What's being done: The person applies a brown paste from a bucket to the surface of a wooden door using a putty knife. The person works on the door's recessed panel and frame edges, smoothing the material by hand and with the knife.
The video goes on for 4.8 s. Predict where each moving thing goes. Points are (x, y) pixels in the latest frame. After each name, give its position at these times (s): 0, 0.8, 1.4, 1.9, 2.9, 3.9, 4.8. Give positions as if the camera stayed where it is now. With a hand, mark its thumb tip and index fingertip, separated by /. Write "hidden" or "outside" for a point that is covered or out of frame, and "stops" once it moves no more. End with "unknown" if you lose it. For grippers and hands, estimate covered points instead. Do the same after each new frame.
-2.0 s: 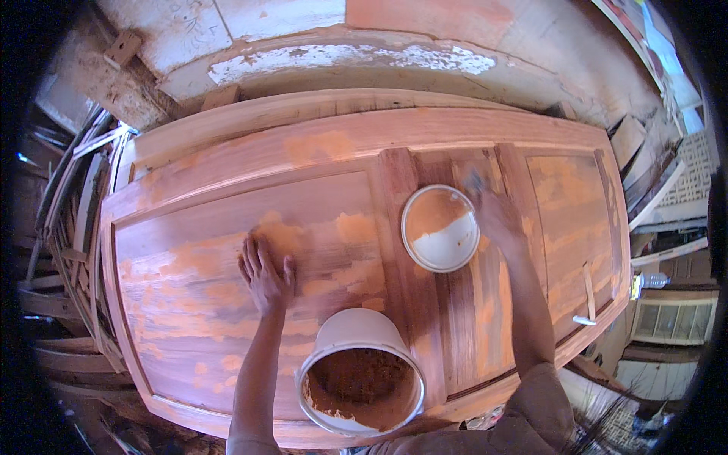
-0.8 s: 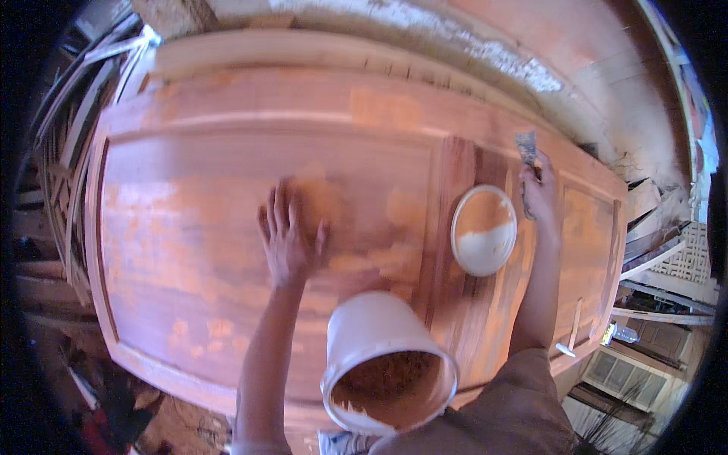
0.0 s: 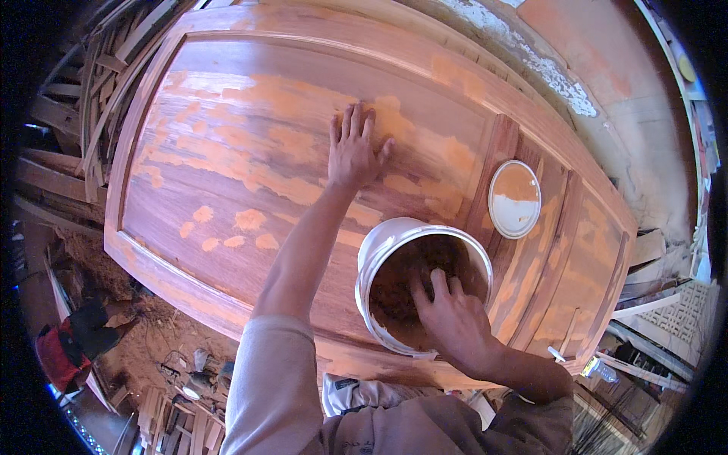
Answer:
putty knife: (424, 279) (419, 254) (426, 261) (435, 279) (565, 232) (536, 132) (539, 125)
left hand: (391, 139)/(369, 110) (386, 142)/(366, 112) (387, 142)/(366, 111) (387, 142)/(367, 112) (378, 147)/(358, 117) stops
right hand: (439, 311)/(428, 276) (419, 282)/(419, 266) (426, 291)/(428, 281) (446, 293)/(439, 278) (562, 243)/(558, 224) (537, 141)/(534, 128) (537, 133)/(535, 121)

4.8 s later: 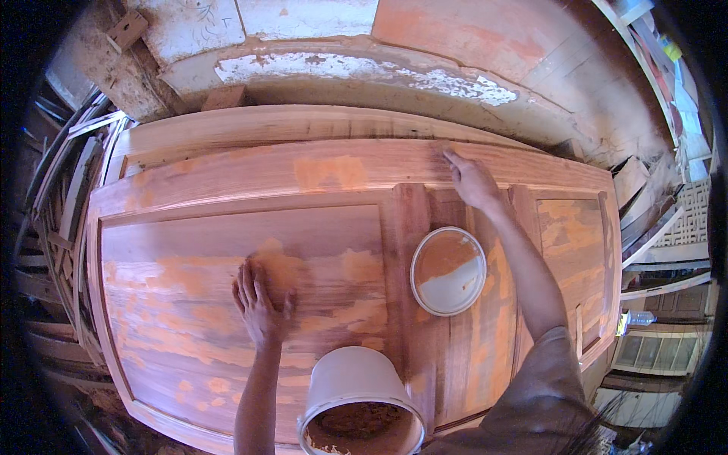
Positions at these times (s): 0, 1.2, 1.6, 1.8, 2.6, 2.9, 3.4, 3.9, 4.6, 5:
putty knife: (452, 159) (384, 156) (380, 155) (385, 170) (426, 184) (420, 196) (422, 187) (415, 196) (407, 176) (419, 194)
right hand: (452, 171)/(446, 155) (385, 172)/(381, 150) (385, 172)/(385, 154) (391, 174)/(382, 161) (430, 201)/(425, 179) (428, 210)/(420, 193) (432, 196)/(421, 188) (412, 213)/(409, 197) (416, 179)/(406, 170) (434, 200)/(425, 193)

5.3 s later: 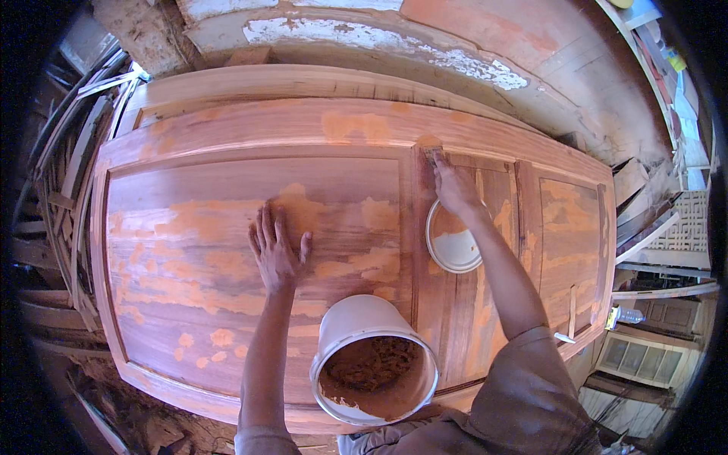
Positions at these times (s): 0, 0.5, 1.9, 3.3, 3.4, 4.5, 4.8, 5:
putty knife: (436, 159) (442, 143) (483, 404) (517, 164) (508, 164) (517, 167) (531, 154) (523, 156)
left hand: (306, 230)/(275, 208) (307, 232)/(276, 207) (277, 386)/(278, 377) (448, 307)/(434, 280) stops
right hand: (437, 170)/(436, 154) (446, 151)/(440, 153) (491, 408)/(476, 399) (515, 173)/(516, 159) (514, 172)/(512, 160) (521, 174)/(516, 164) (534, 157)/(525, 157) (524, 155)/(521, 161)

